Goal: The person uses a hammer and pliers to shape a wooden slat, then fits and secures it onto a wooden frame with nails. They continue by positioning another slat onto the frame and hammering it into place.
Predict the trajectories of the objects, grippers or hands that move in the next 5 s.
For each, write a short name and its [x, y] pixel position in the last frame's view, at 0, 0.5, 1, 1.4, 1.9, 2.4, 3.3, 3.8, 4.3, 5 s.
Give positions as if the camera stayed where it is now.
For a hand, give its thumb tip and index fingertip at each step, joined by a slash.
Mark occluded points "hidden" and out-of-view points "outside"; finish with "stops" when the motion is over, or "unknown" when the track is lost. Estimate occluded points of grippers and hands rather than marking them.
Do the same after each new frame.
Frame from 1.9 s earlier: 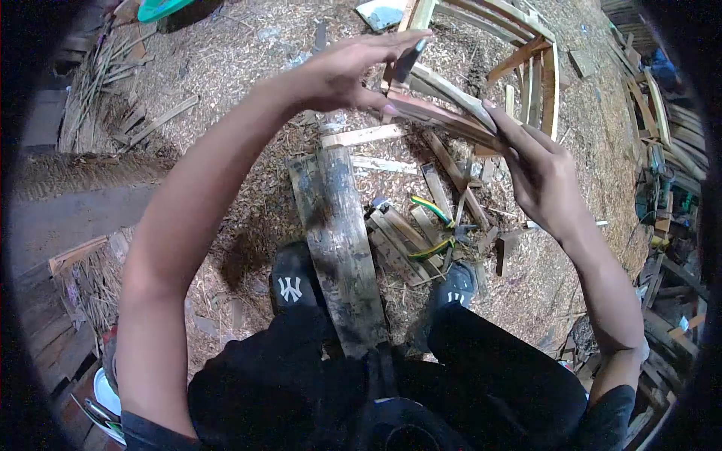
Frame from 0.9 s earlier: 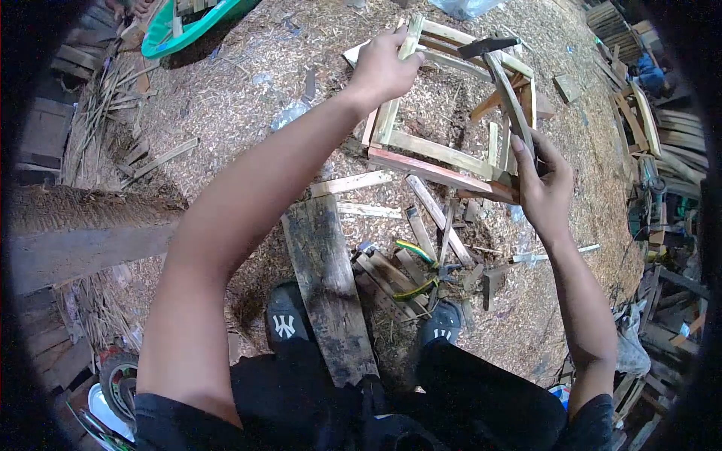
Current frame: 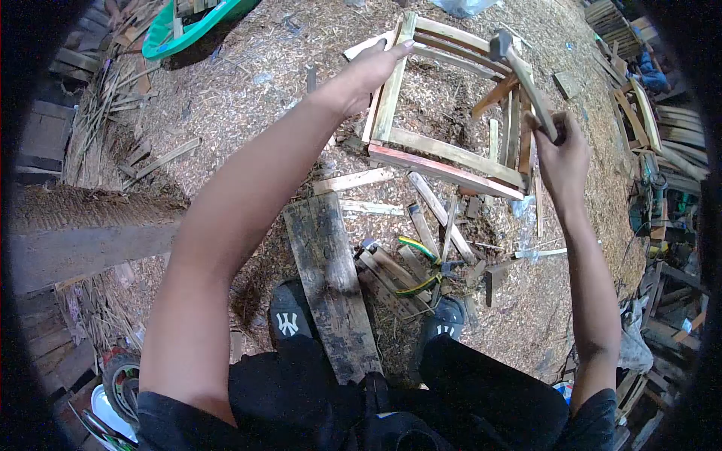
wooden slat frame: [449, 105] [464, 110] [457, 120] [453, 121] [457, 120] [457, 123] [472, 187] [468, 195] stops
hammer with wooden handle: [532, 94] [547, 118] [535, 118] [532, 112] [530, 109] [535, 110] [554, 204] [550, 214] [541, 243] [474, 271]
left hand: [412, 51]/[388, 48] [416, 48]/[400, 66] [399, 62]/[382, 88] [407, 64]/[386, 92] [414, 64]/[383, 82] [414, 66]/[384, 79] [418, 125]/[391, 145] [412, 137]/[405, 168] [413, 133]/[407, 169] [409, 131]/[401, 162]
right hand: [531, 122]/[547, 126] [530, 123]/[528, 126] [526, 135]/[527, 128] [527, 136]/[529, 125] [527, 133]/[531, 122] [525, 129]/[525, 135] [540, 201]/[532, 201] [537, 216]/[531, 210] [545, 251]/[526, 249] [500, 283]/[506, 273]

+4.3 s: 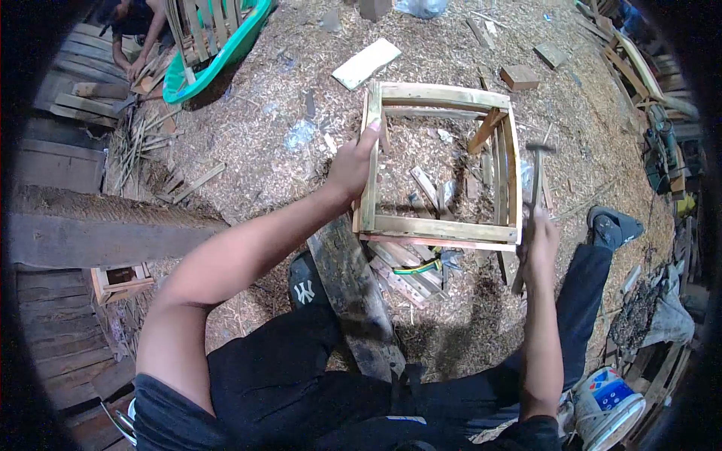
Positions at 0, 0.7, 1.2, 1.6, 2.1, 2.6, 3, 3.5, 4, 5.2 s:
wooden slat frame: [440, 165] [442, 165] [439, 163] [439, 165] [442, 167] [444, 165] [451, 171] [472, 217] [507, 243] [493, 286]
hammer with wooden handle: [534, 203] [483, 251] stops
small metal nails: hidden hidden hidden hidden hidden hidden hidden hidden [601, 211] [501, 192]
left hand: [372, 122]/[384, 155] [371, 122]/[377, 150] [368, 122]/[373, 149] [364, 122]/[376, 149] [371, 122]/[371, 144] [378, 123]/[374, 144] [399, 138]/[387, 170] [437, 174]/[433, 164] [476, 188]/[465, 212] [457, 245]/[477, 228]
right hand: [538, 209]/[520, 213] [507, 255]/[510, 243] [515, 259]/[523, 248] [524, 258]/[527, 252] [512, 180]/[515, 175] [518, 179]/[521, 179] [546, 190]/[544, 190] [633, 140]/[626, 136] [602, 221]/[596, 217] [515, 202]/[511, 190]

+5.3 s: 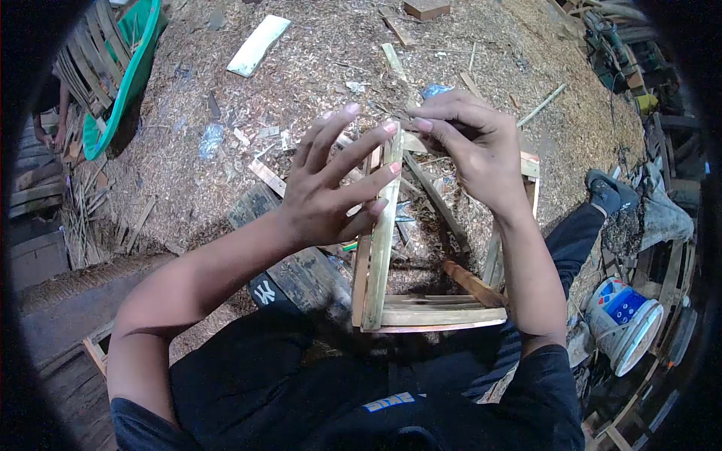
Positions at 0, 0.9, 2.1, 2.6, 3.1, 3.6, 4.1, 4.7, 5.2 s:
hammer with wooden handle: [432, 196] [432, 196] [432, 196] [432, 196] [430, 188] [418, 179] [490, 230] [506, 250] [483, 180]
small metal nails: [400, 117] [384, 121] [399, 130] [401, 128] [401, 127] [401, 129] [403, 129] [398, 127] [397, 127]
left hand: [376, 197]/[392, 171] [366, 193]/[391, 170] [394, 130]/[394, 124] [392, 137]/[391, 131] [393, 137]/[395, 129] stops
right hand: [426, 126]/[415, 114] [407, 138]/[407, 127] [399, 143]/[407, 137] [452, 135]/[445, 130] [471, 230]/[465, 213] [431, 204]/[425, 195] [495, 256]/[501, 252] [532, 298]/[520, 279] [513, 254]/[512, 198]

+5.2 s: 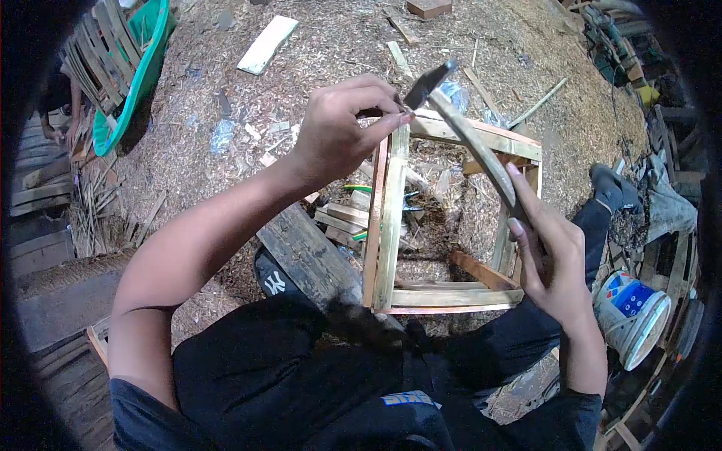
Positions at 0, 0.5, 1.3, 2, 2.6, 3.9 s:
right hand: [519, 228]/[514, 170] [513, 224]/[505, 167] [504, 215]/[501, 163] [506, 224]/[500, 171] [512, 224]/[506, 170] [519, 212]/[514, 160]

